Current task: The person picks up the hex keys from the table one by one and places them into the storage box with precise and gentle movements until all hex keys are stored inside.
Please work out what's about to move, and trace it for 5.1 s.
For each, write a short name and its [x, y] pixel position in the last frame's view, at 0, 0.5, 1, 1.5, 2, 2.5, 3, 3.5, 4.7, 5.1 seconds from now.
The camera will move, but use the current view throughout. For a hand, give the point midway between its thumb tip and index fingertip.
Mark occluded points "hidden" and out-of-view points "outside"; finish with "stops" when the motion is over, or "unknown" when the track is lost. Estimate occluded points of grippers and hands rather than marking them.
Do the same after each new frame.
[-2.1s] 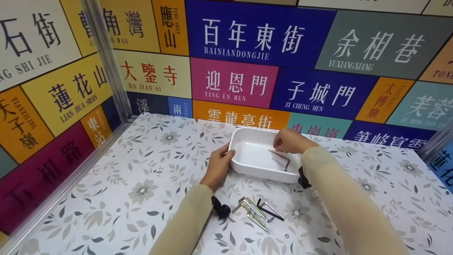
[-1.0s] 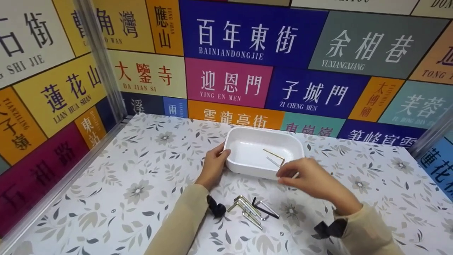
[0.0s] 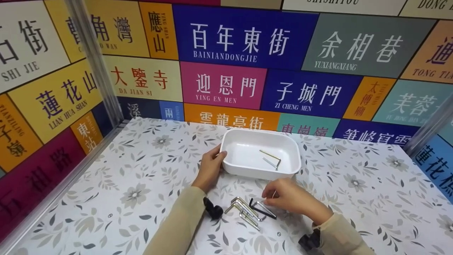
small silver hex key: [265, 208] [265, 207] [264, 205] [265, 204] [264, 204] [265, 204] [265, 204] [266, 201] [270, 184] [269, 174]
right hand: [268, 198] [267, 202] [269, 201] [270, 201] [270, 202] [272, 201] [271, 201] [272, 199] [274, 182] [275, 172]

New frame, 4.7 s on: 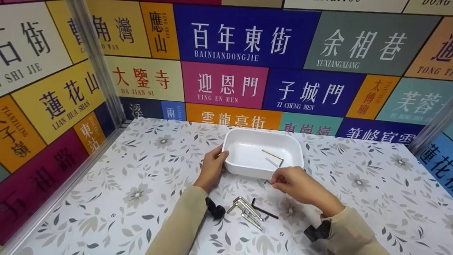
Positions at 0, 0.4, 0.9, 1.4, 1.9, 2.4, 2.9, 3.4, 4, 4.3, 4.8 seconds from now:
small silver hex key: [272, 183] [271, 173] [266, 161] [267, 153] [266, 151] [265, 153] [265, 157] stops
right hand: [276, 182] [277, 172] [272, 159] [272, 150] [273, 149] [271, 150] [271, 153] [270, 155] [274, 152] [275, 149] [269, 162]

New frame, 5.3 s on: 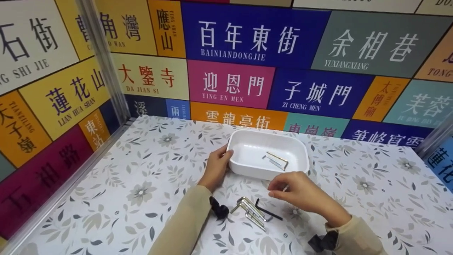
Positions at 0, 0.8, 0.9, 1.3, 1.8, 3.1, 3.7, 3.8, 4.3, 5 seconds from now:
black hex key: [267, 212] [267, 212] [267, 211] [267, 211] [268, 209] [267, 208] [267, 209] [266, 209] [269, 199] [272, 190]
right hand: [273, 188] [269, 203] [269, 205] [269, 208] [271, 206] [270, 205] [269, 206] [269, 206] [271, 195] [274, 186]

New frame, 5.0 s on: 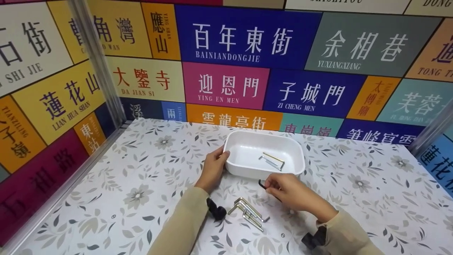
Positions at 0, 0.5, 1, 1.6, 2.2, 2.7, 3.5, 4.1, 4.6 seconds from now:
black hex key: [268, 191] [271, 168] [267, 156] [263, 155] [262, 161] stops
right hand: [270, 186] [274, 165] [270, 151] [265, 150] [263, 155] [263, 158] [268, 157] [265, 168] [261, 188]

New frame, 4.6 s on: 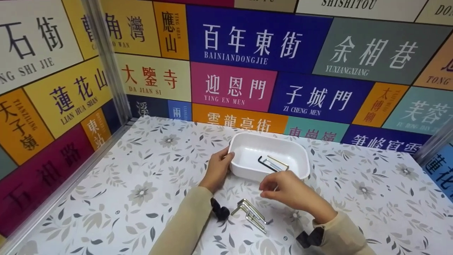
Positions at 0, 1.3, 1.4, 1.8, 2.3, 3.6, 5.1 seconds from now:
brass-colored hex key: [253, 208] [255, 207] [255, 207] [260, 204] [262, 202] [264, 204] [269, 185]
right hand: [266, 190] [259, 202] [260, 202] [265, 200] [265, 200] [270, 198] [273, 181]

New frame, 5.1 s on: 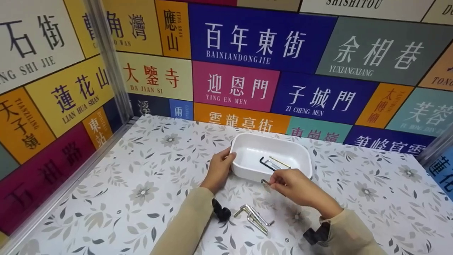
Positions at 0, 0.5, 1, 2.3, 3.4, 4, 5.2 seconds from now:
brass-colored hex key: [271, 186] [279, 170] [280, 157] [280, 154] [276, 161] stops
right hand: [275, 182] [282, 167] [286, 155] [284, 150] [280, 154] [279, 155] [274, 151]

